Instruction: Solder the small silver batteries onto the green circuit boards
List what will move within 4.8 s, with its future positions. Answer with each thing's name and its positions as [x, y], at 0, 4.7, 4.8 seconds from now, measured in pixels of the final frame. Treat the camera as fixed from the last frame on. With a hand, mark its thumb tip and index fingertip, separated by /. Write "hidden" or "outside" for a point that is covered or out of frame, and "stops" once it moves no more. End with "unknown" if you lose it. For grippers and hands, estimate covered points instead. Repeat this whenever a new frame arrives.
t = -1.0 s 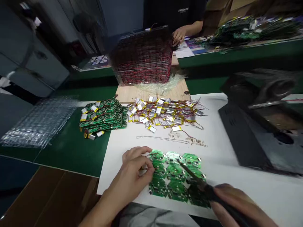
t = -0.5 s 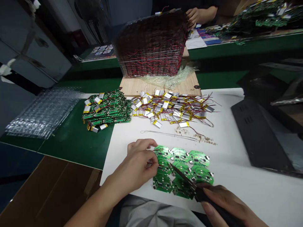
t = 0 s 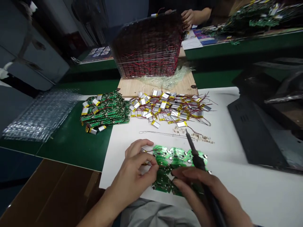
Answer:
black soldering iron: [201, 168] hidden [206, 188]

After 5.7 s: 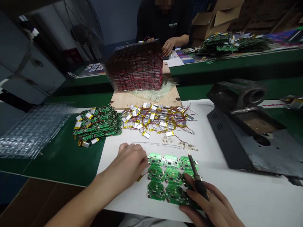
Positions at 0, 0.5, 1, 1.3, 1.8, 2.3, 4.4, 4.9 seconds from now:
black soldering iron: [201, 187] [202, 189] [206, 183] [206, 173] [193, 173] [214, 177] hidden hidden
small silver battery: [146, 135] hidden hidden hidden [149, 184] [139, 178] hidden hidden
left hand: [144, 158]/[145, 166] [140, 135]/[145, 134] [156, 159]/[164, 158] [165, 171]/[176, 175] [164, 182]/[165, 191] [148, 172]/[154, 173] [147, 192]/[156, 199] [147, 192]/[156, 199]
right hand: [187, 203]/[184, 189] [189, 203]/[186, 192] [195, 193]/[190, 186] [182, 183]/[193, 182] [179, 185]/[183, 184] [203, 172]/[202, 166] unknown

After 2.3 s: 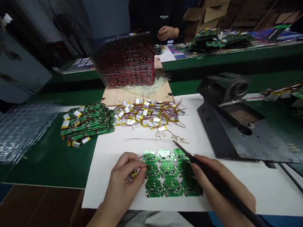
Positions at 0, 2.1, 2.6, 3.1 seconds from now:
black soldering iron: [204, 168] hidden hidden [178, 189]
left hand: [142, 168]/[147, 169] [141, 188]/[150, 194] stops

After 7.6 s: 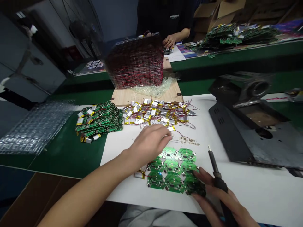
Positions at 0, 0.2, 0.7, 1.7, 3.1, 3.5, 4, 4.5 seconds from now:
black soldering iron: hidden [225, 188] [229, 187] [179, 172] [196, 151] [198, 152] [200, 153] [210, 161]
left hand: [169, 138]/[169, 140] [178, 131]/[179, 135] [179, 121]/[180, 126] [152, 130]/[152, 130] [166, 151]/[166, 153] [169, 154]/[167, 157] [170, 151]/[167, 155] [164, 146]/[165, 152]

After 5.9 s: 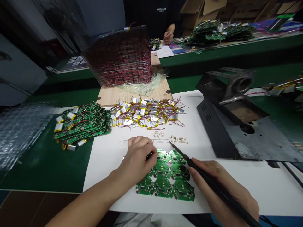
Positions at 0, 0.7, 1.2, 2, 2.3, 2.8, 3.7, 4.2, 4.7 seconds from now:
black soldering iron: [202, 173] [194, 187] [190, 186] [194, 183] [195, 182] [196, 180] [187, 182] [185, 182] [197, 180]
right hand: [193, 171]/[192, 164] [193, 191]/[190, 179] [190, 189]/[182, 176] unknown

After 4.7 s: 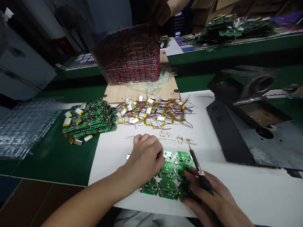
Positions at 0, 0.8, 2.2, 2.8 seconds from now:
black soldering iron: [205, 183] [200, 177] [200, 168] [206, 172]
left hand: [157, 152]/[160, 158] [161, 142]/[160, 150] [165, 166]/[168, 167] [158, 163]/[162, 168]
right hand: [191, 193]/[189, 183] [184, 189]/[185, 179] [178, 167]/[184, 164] [196, 171]/[192, 154]

